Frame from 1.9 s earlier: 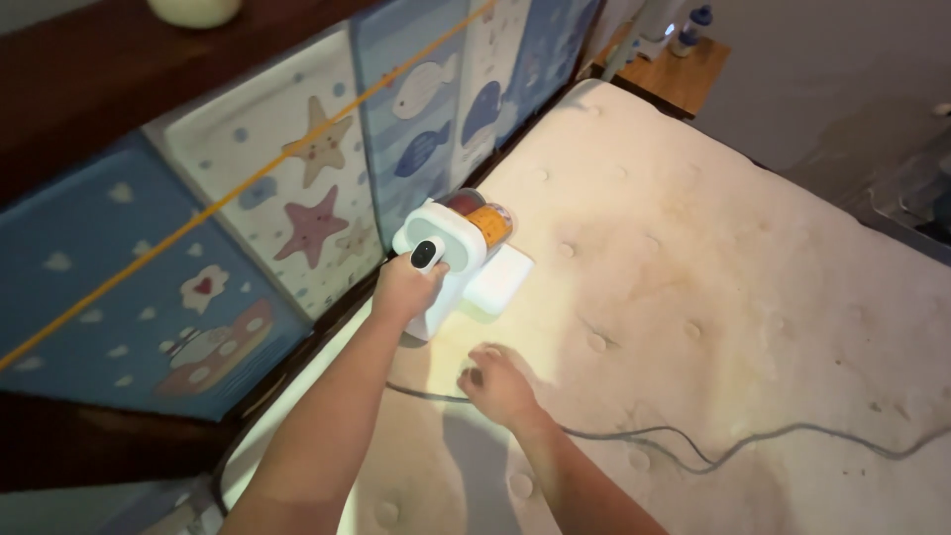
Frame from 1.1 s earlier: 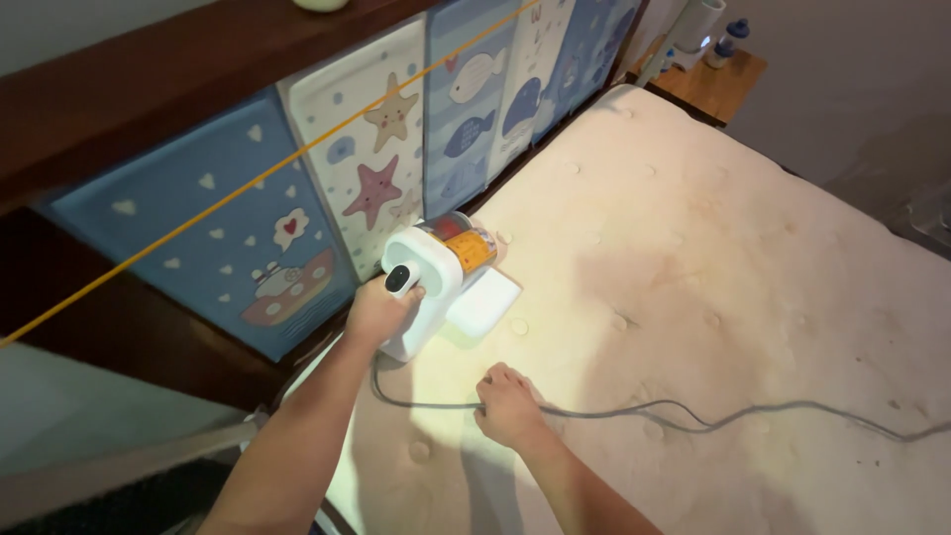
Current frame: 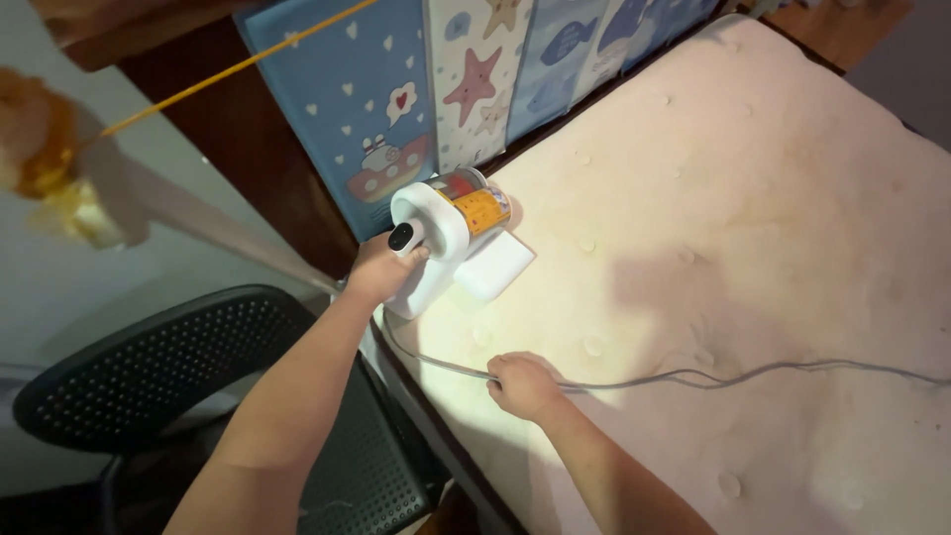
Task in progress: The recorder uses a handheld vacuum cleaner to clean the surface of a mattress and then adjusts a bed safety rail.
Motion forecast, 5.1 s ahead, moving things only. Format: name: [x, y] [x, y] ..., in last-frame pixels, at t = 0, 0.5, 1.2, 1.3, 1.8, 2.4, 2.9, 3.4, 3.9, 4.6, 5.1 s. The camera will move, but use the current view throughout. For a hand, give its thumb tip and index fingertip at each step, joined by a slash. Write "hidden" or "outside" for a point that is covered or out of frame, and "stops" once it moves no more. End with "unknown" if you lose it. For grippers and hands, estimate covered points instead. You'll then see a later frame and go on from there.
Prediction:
white handheld mattress vacuum: [446, 238] [419, 270] [501, 280] [528, 265] [631, 216] [729, 174] [761, 170] [669, 201] [567, 242] [532, 303] [655, 292]
gray power cord: [654, 379] [653, 399] [710, 391] [724, 388] [783, 362] [833, 359] [846, 420] [832, 477] [792, 434] [775, 466] [859, 504]
left hand: [427, 251]/[414, 248] [398, 295]/[390, 287] [483, 310]/[474, 299] [512, 289]/[502, 279] [617, 238]/[606, 232] [721, 197]/[702, 192] [747, 205]/[724, 210] [654, 231]/[638, 242] [549, 275]/[538, 288] [493, 338]/[484, 349] [625, 329]/[615, 337]
right hand: [492, 383]/[500, 379] [482, 404]/[497, 412] [543, 423]/[553, 426] [554, 425]/[563, 422] [635, 369]/[640, 379] [686, 361]/[687, 380] [761, 439]/[768, 449] [716, 480]/[719, 492] [640, 443]/[645, 451] [594, 460]/[602, 468] [684, 478]/[689, 486]

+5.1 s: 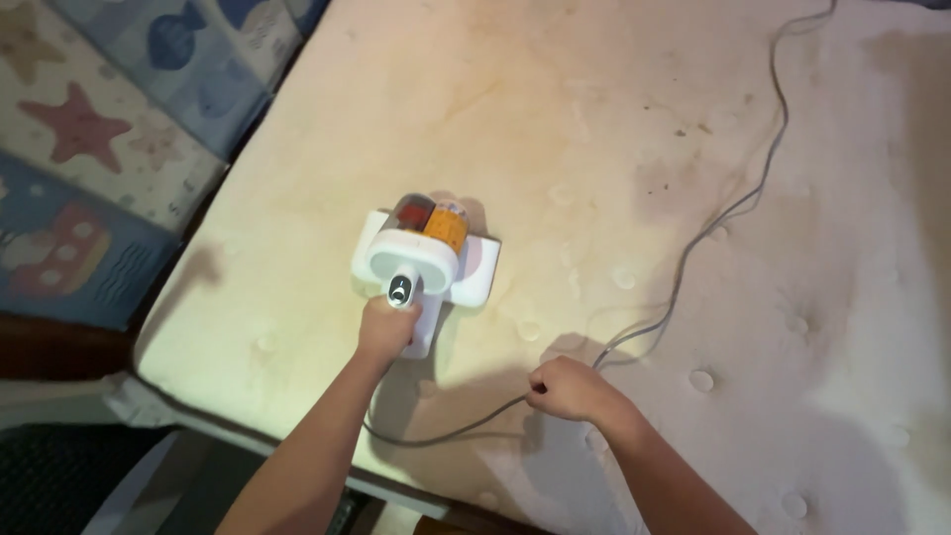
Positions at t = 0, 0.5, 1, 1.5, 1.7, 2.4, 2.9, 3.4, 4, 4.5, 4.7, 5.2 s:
white handheld mattress vacuum: [421, 259] [485, 180] [527, 107] [537, 138] [522, 171] [409, 351] [384, 438] [458, 374] [590, 244] [631, 146] [637, 129] [602, 191]
gray power cord: [664, 318] [739, 312] [766, 302] [780, 307] [770, 307] [672, 366] [647, 401] [721, 404] [856, 396] [908, 385] [911, 384] [885, 388]
left hand: [417, 308]/[416, 320] [484, 220]/[482, 235] [528, 136]/[526, 149] [534, 173]/[529, 185] [518, 210]/[514, 221] [406, 404]/[409, 418] [376, 513]/[380, 524] [446, 438]/[447, 452] [585, 293]/[581, 308] [631, 183]/[624, 199] [640, 155]/[634, 168] [598, 226]/[592, 243]
right hand: [534, 398]/[545, 399] [591, 341]/[604, 351] [624, 325]/[634, 334] [650, 341]/[663, 352] [647, 354]/[661, 363] [558, 489]/[571, 484] outside [588, 510]/[604, 509] [695, 439]/[712, 451] [772, 406]/[783, 424] [788, 409]/[798, 426] [787, 445]/[805, 463]

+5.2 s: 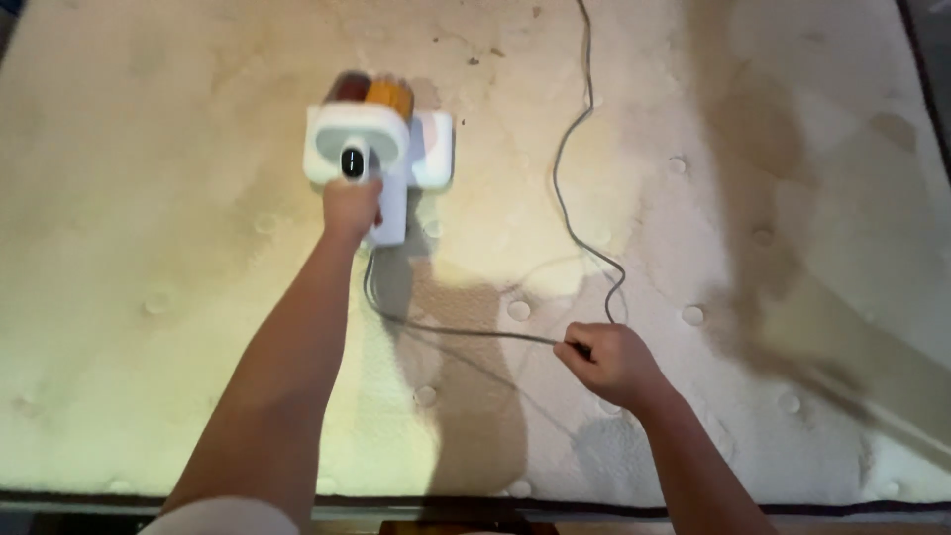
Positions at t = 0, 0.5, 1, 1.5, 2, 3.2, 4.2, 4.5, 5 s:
white handheld mattress vacuum: [369, 144] [336, 289] [304, 462] [377, 462] [426, 335] [444, 82] [437, 222] [419, 324] [405, 494]
gray power cord: [621, 272] [607, 316] [606, 397] [652, 387] [672, 354] [666, 308] [665, 315] [723, 357] [705, 430]
left hand: [378, 182]/[378, 201] [339, 340]/[342, 355] outside outside [429, 393]/[431, 408] [448, 102]/[447, 120] [442, 268]/[442, 284] [428, 379]/[430, 393] outside
right hand: [558, 347]/[577, 357] [537, 426]/[561, 426] [539, 534]/[564, 528] [584, 508]/[606, 506] [603, 452]/[628, 458] [618, 350]/[633, 356] [679, 342]/[676, 336] [640, 419]/[639, 393] outside

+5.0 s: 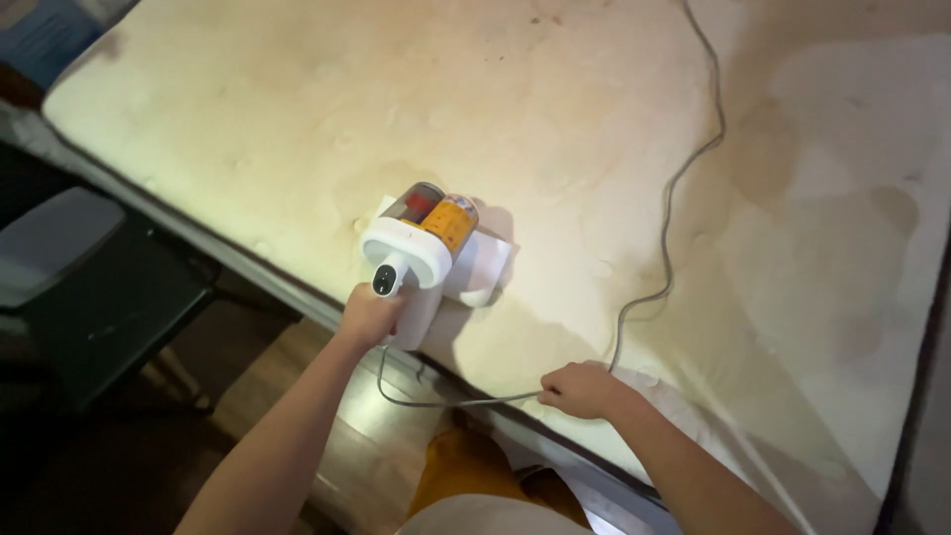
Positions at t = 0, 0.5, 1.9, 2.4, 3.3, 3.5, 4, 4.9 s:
white handheld mattress vacuum: [421, 251] [382, 336] [595, 139] [652, 66] [681, 21] [668, 52] [611, 144] [524, 345]
gray power cord: [660, 294] [676, 310] [742, 228] [744, 216] [856, 233] [824, 225] [765, 252] [746, 326]
left hand: [404, 294]/[400, 311] [356, 400]/[353, 412] [584, 176]/[579, 189] [643, 101]/[635, 115] [675, 54]/[664, 72] [658, 84]/[648, 101] [600, 185]/[592, 199] [499, 402]/[498, 413]
right hand: [544, 398]/[557, 398] [568, 429]/[582, 435] [668, 290]/[668, 294] [752, 223]/[758, 224] [869, 256]/[853, 260] [838, 246]/[820, 250] [765, 271]/[753, 266] [738, 347]/[748, 333]

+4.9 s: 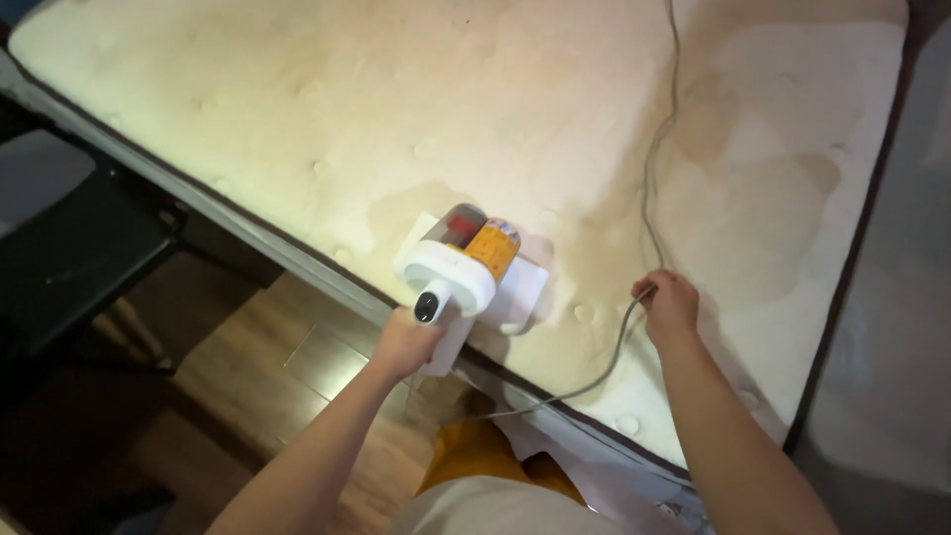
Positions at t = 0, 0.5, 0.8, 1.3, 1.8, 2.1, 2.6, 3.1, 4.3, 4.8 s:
white handheld mattress vacuum: [461, 272] [482, 330] [544, 291] [611, 205] [661, 139] [680, 100] [738, 33] [749, 46] [746, 69] [745, 161]
gray power cord: [658, 260] [727, 299] [739, 294] [775, 257] [795, 238] [819, 226] [906, 200] [938, 36] [499, 139] [499, 139]
left hand: [437, 323]/[438, 335] [463, 392]/[458, 405] [531, 346]/[524, 358] [603, 242]/[594, 256] [652, 175]/[644, 186] [671, 133]/[661, 145] [732, 59]/[723, 73] [738, 83]/[716, 81] [619, 168]/[615, 140] [662, 192]/[678, 144]
right hand: [651, 278]/[660, 267] [724, 313]/[744, 309] [739, 308]/[756, 303] [780, 271]/[782, 260] [795, 249]/[806, 234] [814, 228]/[834, 216] [910, 211]/[937, 199] [940, 64]/outside [724, 102]/[724, 107] [719, 200]/[714, 211]

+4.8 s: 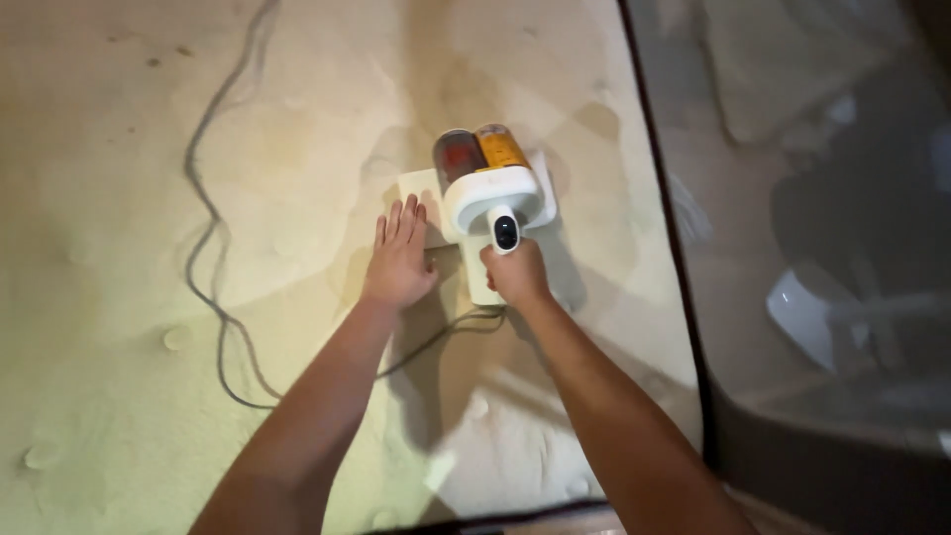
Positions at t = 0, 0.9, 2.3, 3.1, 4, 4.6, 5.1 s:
white handheld mattress vacuum: [489, 198] [571, 447] [544, 126] [543, 15] [542, 254] [585, 434] [645, 498]
left hand: [432, 259]/[417, 202] [507, 478]/[512, 424] [429, 202]/[412, 165] [434, 201]/[417, 166] [484, 302]/[480, 240] [527, 466]/[533, 402] [580, 534]/[591, 473]
right hand: [487, 250]/[489, 263] [565, 532]/outside [535, 166]/[533, 182] [536, 46]/[537, 58] [538, 307]/[540, 326] [584, 515]/[582, 513] outside

